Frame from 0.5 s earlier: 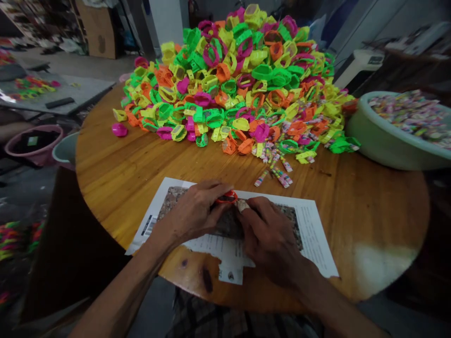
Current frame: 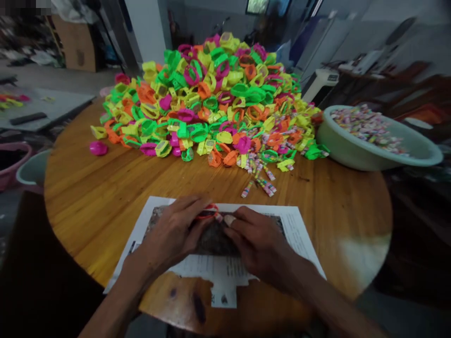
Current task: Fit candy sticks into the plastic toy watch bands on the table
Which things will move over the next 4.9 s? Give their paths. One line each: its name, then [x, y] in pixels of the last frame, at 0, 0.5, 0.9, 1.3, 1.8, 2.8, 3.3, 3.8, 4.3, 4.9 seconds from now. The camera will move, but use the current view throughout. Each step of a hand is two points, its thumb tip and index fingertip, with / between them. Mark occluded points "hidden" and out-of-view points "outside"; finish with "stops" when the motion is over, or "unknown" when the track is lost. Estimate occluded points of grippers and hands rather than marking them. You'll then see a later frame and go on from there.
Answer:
orange toy watch: [214, 158] [214, 158] [211, 161] [204, 179] [209, 207] [213, 209] hidden hidden hidden hidden
orange toy watch: [230, 158] [230, 158] [230, 158] [230, 158] [230, 158] [230, 158] [230, 158] [231, 156] [216, 188] [219, 203]
orange toy watch: [223, 148] [223, 148] [223, 148] [223, 148] [223, 148] [223, 148] [223, 148] [219, 162] [214, 177] [215, 189]
wrapped candy stick: [248, 188] [242, 187] [234, 218] [231, 217] [228, 210] [223, 210] hidden hidden hidden hidden
wrapped candy stick: hidden hidden hidden hidden [268, 188] [268, 188] [269, 184] [259, 185] [251, 220] [235, 217]
left hand: [203, 218]/[211, 204] [161, 190]/[165, 176] [219, 165]/[215, 162] [211, 184]/[209, 181] [215, 214]/[223, 201] [213, 215]/[223, 205] unknown
right hand: [236, 228]/[233, 236] [257, 197]/[241, 192] [250, 231]/[244, 228] [248, 230]/[240, 230] [237, 218]/[233, 221] [233, 228]/[227, 230] [275, 193]/[270, 195] [266, 192]/[262, 195] [265, 256]/[253, 243] [246, 232]/[241, 232]

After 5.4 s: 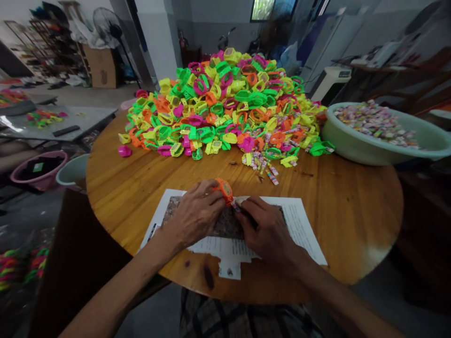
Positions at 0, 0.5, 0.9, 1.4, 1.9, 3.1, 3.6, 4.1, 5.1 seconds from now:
orange toy watch: [228, 200] [231, 204] hidden hidden hidden hidden [215, 200] [141, 229] hidden
orange toy watch: [224, 188] [225, 191] [223, 189] [221, 189] [219, 192] [217, 186] [199, 175] [180, 181] [229, 204]
wrapped candy stick: [235, 206] [235, 205] [235, 205] [234, 203] [228, 204] [225, 201] [224, 202] [148, 242] hidden
left hand: [221, 208]/[228, 205] [220, 209]/[230, 204] [218, 207]/[229, 203] [222, 208]/[228, 209] [219, 209]/[227, 208] [216, 202]/[223, 200] [199, 182]/[204, 176] [175, 204]/[181, 184] [225, 202]/[234, 205]
right hand: [241, 213]/[237, 215] [239, 214]/[238, 223] [245, 220]/[238, 223] [244, 221]/[237, 220] [243, 221]/[237, 225] [234, 217]/[229, 220] [232, 215]/[231, 219] [166, 245]/[162, 238] [276, 181]/[272, 185]

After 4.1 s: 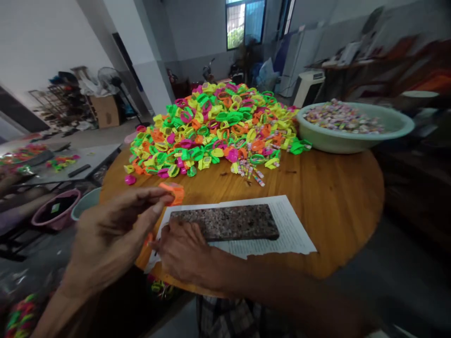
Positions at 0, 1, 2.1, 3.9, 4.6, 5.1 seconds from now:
orange toy watch: [172, 193] [223, 208] [221, 206] hidden hidden hidden
magenta toy watch: [233, 155] [233, 155] [233, 155] [233, 155] [224, 165] [211, 206]
wrapped candy stick: [259, 179] [260, 179] [226, 208] hidden hidden hidden
wrapped candy stick: hidden hidden hidden [251, 168] [255, 171] [234, 211]
left hand: [166, 209]/[170, 195] [217, 207]/[226, 209] [219, 208]/[225, 206] [190, 193]/[188, 189] [230, 169]/[225, 164] [216, 212]/[221, 205]
right hand: [171, 251]/[168, 246] [262, 182]/[261, 187] [229, 216]/[229, 219] [253, 176]/[254, 173] [263, 178]/[260, 180] [240, 217]/[239, 219]

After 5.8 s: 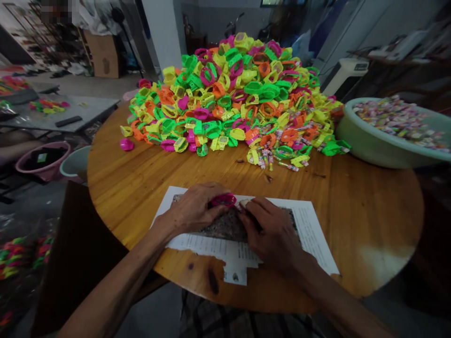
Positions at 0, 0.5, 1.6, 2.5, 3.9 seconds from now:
orange toy watch: [252, 135] [252, 135] [252, 135] [242, 146] [232, 199]
wrapped candy stick: hidden hidden [259, 152] [287, 164] [242, 205]
left hand: [229, 206]/[234, 197] [227, 205]/[233, 198] [185, 171]/[184, 158] [242, 149]/[241, 147] [229, 209]/[235, 203]
right hand: [244, 212]/[242, 214] [243, 217]/[238, 223] [257, 165]/[254, 162] [290, 179]/[284, 175] [252, 219]/[246, 221]

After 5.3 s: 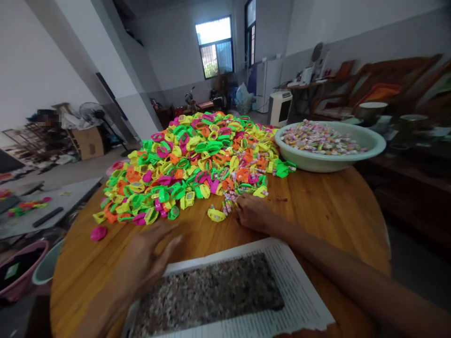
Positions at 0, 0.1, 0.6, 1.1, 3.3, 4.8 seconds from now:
orange toy watch: hidden hidden [215, 180] [188, 255] hidden hidden
orange toy watch: [243, 176] [243, 176] [243, 176] [243, 176] [243, 176] [193, 268]
yellow toy watch: [260, 192] [260, 192] [260, 192] [260, 192] [258, 193] [243, 208]
wrapped candy stick: [235, 202] [235, 202] [237, 204] [223, 266] hidden hidden
wrapped candy stick: hidden hidden hidden hidden [262, 187] [207, 267]
left hand: [191, 226]/[192, 215] [211, 206]/[209, 196] [222, 181]/[216, 176] [187, 260]/[187, 240] [188, 229]/[189, 216] [193, 278]/[200, 261]
right hand: [240, 211]/[240, 208] [240, 214]/[240, 210] [241, 215]/[238, 212] [234, 274]/[233, 277] [264, 196]/[261, 192] [211, 275]/[219, 277]

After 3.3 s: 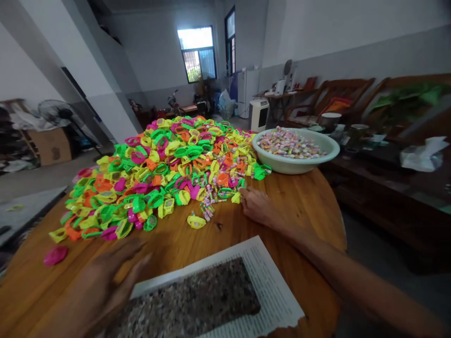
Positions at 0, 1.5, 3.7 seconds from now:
orange toy watch: [223, 179] [171, 283] outside
yellow toy watch: [237, 197] [223, 213] [223, 213]
wrapped candy stick: [242, 191] [184, 281] outside
left hand: [162, 241]/[165, 227] [168, 295]/[177, 275] outside
right hand: [243, 199]/[241, 196] [188, 289]/[197, 290] unknown

